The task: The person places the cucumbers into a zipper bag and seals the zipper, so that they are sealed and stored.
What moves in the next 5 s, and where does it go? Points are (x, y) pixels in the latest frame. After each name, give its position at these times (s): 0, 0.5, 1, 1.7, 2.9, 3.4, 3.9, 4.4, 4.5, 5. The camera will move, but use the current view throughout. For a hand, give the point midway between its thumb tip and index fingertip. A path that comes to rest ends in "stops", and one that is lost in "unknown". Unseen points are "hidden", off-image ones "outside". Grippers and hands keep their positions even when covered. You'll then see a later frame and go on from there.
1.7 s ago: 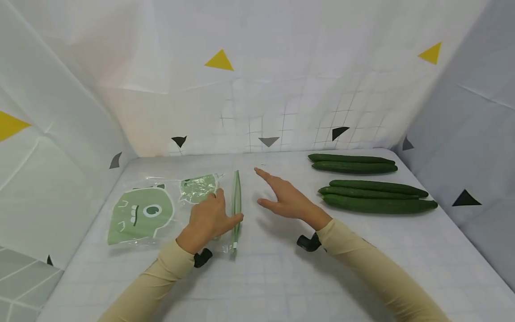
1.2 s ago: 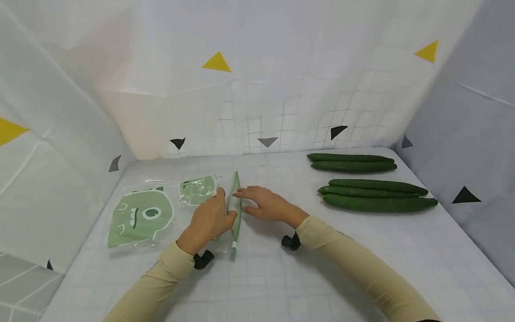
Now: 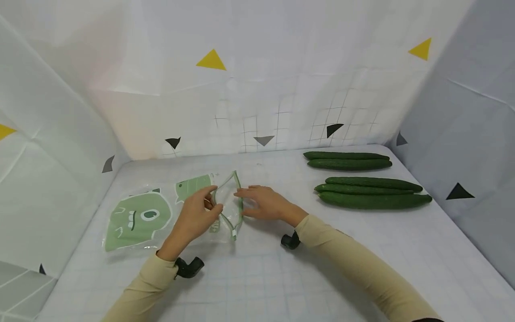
thick green cucumber: (375, 201) (375, 201) (375, 201) (373, 203) (372, 205) (376, 197) (381, 186) (378, 181) (377, 180) (369, 176)
right hand: (244, 204) (294, 189) (347, 185) (394, 196) (399, 208) (403, 201) (409, 190) (408, 185) (407, 184) (399, 179)

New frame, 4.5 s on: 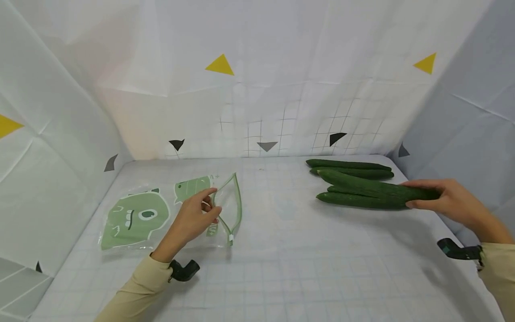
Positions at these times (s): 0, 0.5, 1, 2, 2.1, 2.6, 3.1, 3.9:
thick green cucumber: (381, 189) (374, 184) (358, 183) (335, 184) (332, 184) (319, 188) (307, 191) (290, 192)
right hand: (411, 194) (403, 189) (389, 188) (363, 186) (361, 187) (346, 191) (333, 193) (316, 193)

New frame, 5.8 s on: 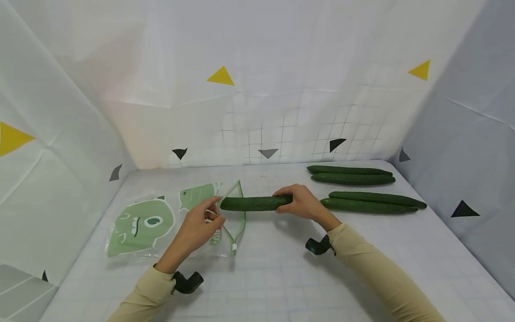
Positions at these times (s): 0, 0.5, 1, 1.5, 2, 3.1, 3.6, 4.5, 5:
thick green cucumber: (248, 204) (239, 203) (230, 203) (225, 207) (227, 210) (237, 209) (238, 205) (220, 203) (207, 204)
right hand: (279, 203) (269, 203) (258, 204) (249, 206) (256, 209) (268, 207) (265, 205) (248, 204) (240, 204)

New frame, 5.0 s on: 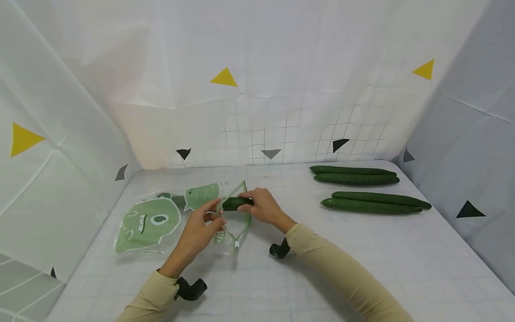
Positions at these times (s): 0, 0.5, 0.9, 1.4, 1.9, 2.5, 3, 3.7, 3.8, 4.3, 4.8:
thick green cucumber: (210, 203) (205, 203) (201, 203) (198, 204) stops
right hand: (242, 204) (236, 203) (235, 203) (234, 206) (241, 204) (246, 215) (247, 214) (260, 200) (263, 199) (294, 190) (330, 183)

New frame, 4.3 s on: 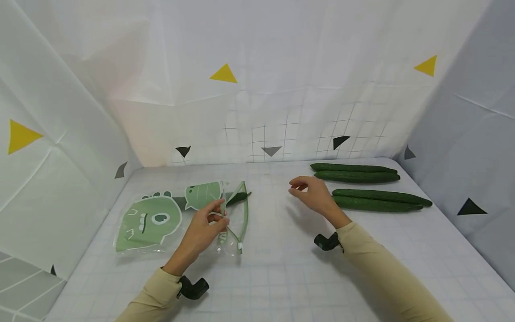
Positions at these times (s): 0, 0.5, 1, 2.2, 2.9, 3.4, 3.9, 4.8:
slender green cucumber: (373, 204) (373, 204) (373, 204) (372, 205) (372, 207) (374, 207) (374, 204) (363, 196)
right hand: (294, 188) (331, 181) (361, 180) (403, 204) (407, 213) (407, 211) (408, 208) (395, 200)

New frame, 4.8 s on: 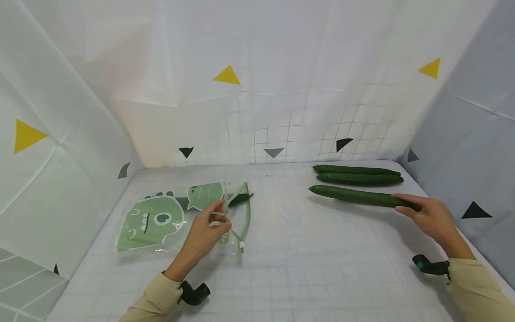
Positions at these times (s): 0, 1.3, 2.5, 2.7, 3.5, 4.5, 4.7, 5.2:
slender green cucumber: (366, 198) (323, 195) (286, 200) (280, 201) (258, 205) (235, 211) (232, 211) (232, 215)
right hand: (399, 202) (354, 196) (318, 199) (311, 200) (290, 205) (263, 210) (260, 211) (262, 215)

